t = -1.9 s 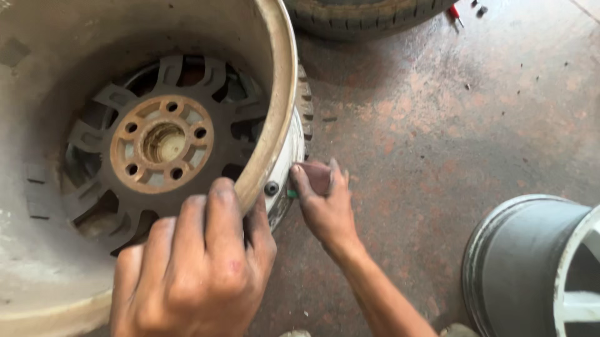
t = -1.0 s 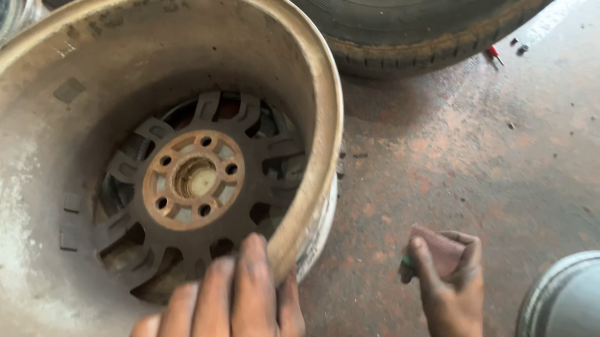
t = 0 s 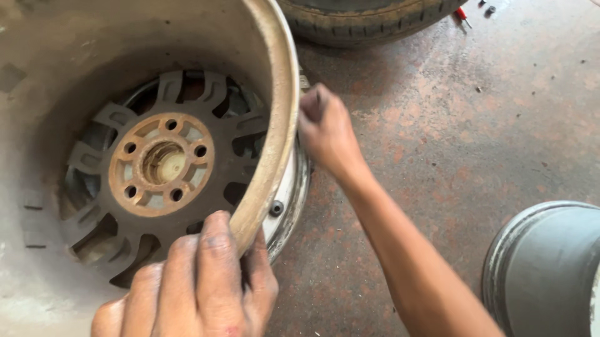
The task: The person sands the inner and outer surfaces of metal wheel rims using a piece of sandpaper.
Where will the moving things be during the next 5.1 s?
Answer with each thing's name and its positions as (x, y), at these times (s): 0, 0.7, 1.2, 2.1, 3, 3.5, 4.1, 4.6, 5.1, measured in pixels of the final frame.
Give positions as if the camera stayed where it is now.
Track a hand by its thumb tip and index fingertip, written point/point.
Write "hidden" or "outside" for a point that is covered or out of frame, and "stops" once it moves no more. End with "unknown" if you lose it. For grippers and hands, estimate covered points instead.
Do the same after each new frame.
dirty metal wheel rim with rusty hub: (162, 164) (194, 154) (172, 165) (166, 165) (161, 173) (175, 164) (186, 158) (184, 162) (184, 163)
folded reddish-brown sandpaper: (311, 105) (381, 219) (334, 176) (345, 114) (329, 199) (336, 121) (340, 125) (338, 117) (336, 109)
left hand: (240, 245)/(214, 222) (161, 297)/(104, 275) (239, 219)/(189, 235) (252, 225)/(212, 231) (241, 189)/(227, 201) (252, 209)/(227, 210) (259, 227)/(239, 216) (259, 228)/(235, 218) (266, 234)/(241, 222)
right hand: (294, 116)/(300, 121) (371, 217)/(366, 209) (312, 165)/(317, 160) (319, 129)/(327, 135) (311, 172)/(312, 177) (314, 124)/(321, 132) (315, 125)/(320, 126) (308, 122)/(316, 125) (315, 116)/(320, 121)

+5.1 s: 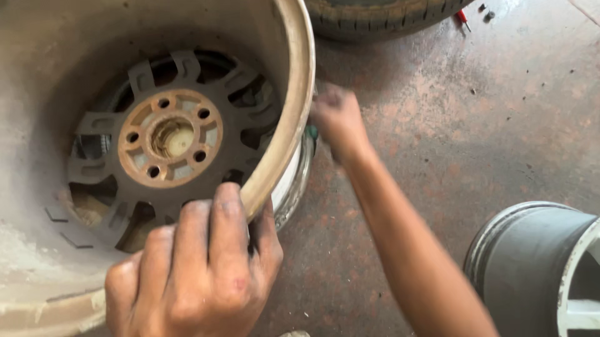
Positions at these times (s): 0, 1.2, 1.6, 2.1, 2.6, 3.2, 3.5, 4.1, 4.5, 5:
dirty metal wheel rim with rusty hub: (171, 138) (153, 150) (157, 142) (164, 146) (169, 140) (165, 142) (169, 144) (166, 140) (163, 143) (169, 143)
folded reddish-brown sandpaper: (324, 101) (301, 192) (320, 159) (326, 121) (322, 176) (326, 137) (326, 99) (329, 119) (322, 166) (327, 140)
left hand: (247, 210)/(223, 197) (215, 201)/(168, 218) (236, 171)/(228, 189) (241, 168)/(229, 186) (247, 200)/(226, 189) (240, 179)/(229, 176) (244, 175)/(234, 171) (241, 172)/(232, 178) (248, 167)/(231, 165) (251, 160)/(235, 165)
right hand: (303, 106)/(309, 112) (286, 170)/(295, 167) (296, 148)/(305, 154) (307, 124)/(319, 120) (301, 147)/(306, 148) (306, 132)/(326, 120) (301, 117)/(315, 107) (304, 127)/(327, 108) (305, 153)/(317, 154) (308, 135)/(325, 128)

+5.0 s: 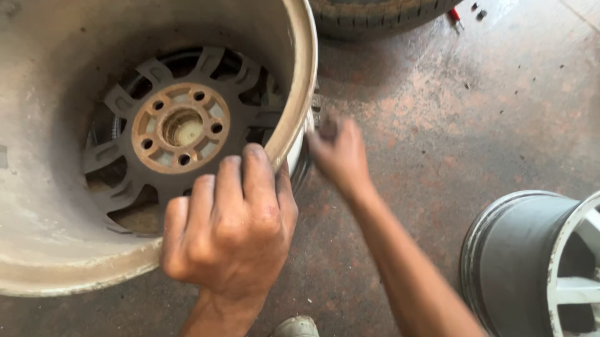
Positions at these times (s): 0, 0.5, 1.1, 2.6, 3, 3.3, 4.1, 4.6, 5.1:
dirty metal wheel rim with rusty hub: (180, 128) (177, 134) (172, 141) (177, 132) (173, 136) (179, 132) (179, 131) (187, 134) (188, 131)
folded reddish-brown sandpaper: (325, 131) (300, 244) (378, 214) (319, 170) (323, 148) (317, 180) (324, 147) (332, 132) (325, 145)
left hand: (256, 144)/(242, 148) (253, 150)/(244, 148) (202, 293)/(164, 255) (247, 167)/(224, 177) (250, 160)/(214, 170) (251, 158)/(221, 176) (253, 163)/(223, 180) (253, 165)/(219, 170) (243, 174)/(216, 180)
right hand: (307, 127)/(323, 120) (284, 224)/(291, 219) (368, 205)/(366, 203) (304, 163)/(306, 158) (306, 145)/(306, 148) (305, 170)/(305, 174) (309, 146)/(317, 150) (318, 131)/(319, 135) (306, 135)/(305, 134)

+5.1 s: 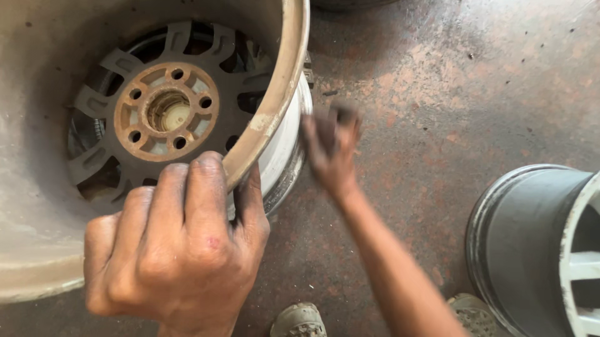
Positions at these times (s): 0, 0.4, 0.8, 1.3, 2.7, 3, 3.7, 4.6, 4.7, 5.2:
dirty metal wheel rim with rusty hub: (167, 111) (173, 114) (181, 96) (171, 106) (165, 106) (167, 110) (179, 107) (175, 108) (186, 106) (156, 111)
folded reddish-brown sandpaper: (324, 131) (325, 129) (333, 100) (319, 149) (314, 155) (328, 131) (330, 133) (321, 163) (331, 154) (307, 108)
left hand: (233, 160)/(202, 167) (238, 184)/(202, 172) (238, 182)/(206, 176) (241, 185)/(207, 168) (245, 151)/(214, 157) (251, 154)/(217, 166) (249, 168)/(220, 164) (137, 264)/(94, 219) (154, 241)/(99, 220) (209, 172)/(168, 189)
right hand: (303, 120)/(303, 120) (302, 121)/(301, 114) (313, 122)/(309, 123) (305, 122)/(311, 122) (299, 140)/(303, 140) (309, 136)/(313, 144) (314, 135)/(317, 142) (305, 158)/(299, 167) (312, 138)/(321, 138) (289, 113)/(323, 103)

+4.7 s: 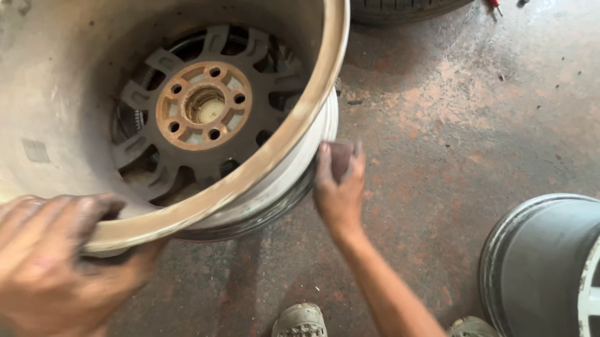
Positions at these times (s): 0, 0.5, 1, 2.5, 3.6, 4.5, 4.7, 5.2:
dirty metal wheel rim with rusty hub: (203, 105) (175, 108) (178, 102) (205, 99) (202, 92) (195, 99) (198, 103) (198, 93)
folded reddish-brown sandpaper: (338, 159) (319, 113) (329, 125) (342, 135) (338, 78) (327, 146) (332, 88) (331, 155)
left hand: (164, 228)/(116, 205) (219, 168)/(181, 180) (243, 148)/(201, 176) (256, 205)/(214, 189) (260, 201)/(220, 184) (252, 157)/(221, 166) (260, 160)/(222, 169) (264, 178)/(229, 168)
right hand: (320, 142)/(330, 143) (300, 117)/(334, 109) (307, 117)/(325, 111) (321, 111)/(322, 117) (317, 93)/(324, 77) (312, 128)/(334, 113) (312, 102)/(337, 81) (316, 136)/(333, 126)

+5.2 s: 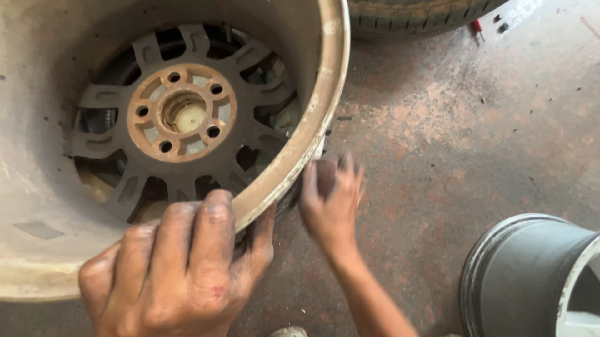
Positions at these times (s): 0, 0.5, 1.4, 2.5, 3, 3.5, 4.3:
dirty metal wheel rim with rusty hub: (182, 112) (188, 116) (189, 115) (188, 108) (197, 121) (183, 113) (176, 110)
folded reddish-brown sandpaper: (324, 176) (336, 135) (342, 130) (335, 106) (427, 209) (334, 182) (328, 177)
left hand: (251, 213)/(212, 202) (248, 218)/(211, 204) (254, 242)/(209, 217) (216, 241)/(180, 210) (211, 238)/(159, 245) (254, 205)/(216, 201) (262, 168)/(228, 182)
right hand: (310, 155)/(328, 145) (317, 137)/(334, 125) (324, 134)/(324, 135) (317, 123)/(341, 113) (406, 200)/(399, 202) (320, 173)/(320, 173) (319, 140)/(325, 136)

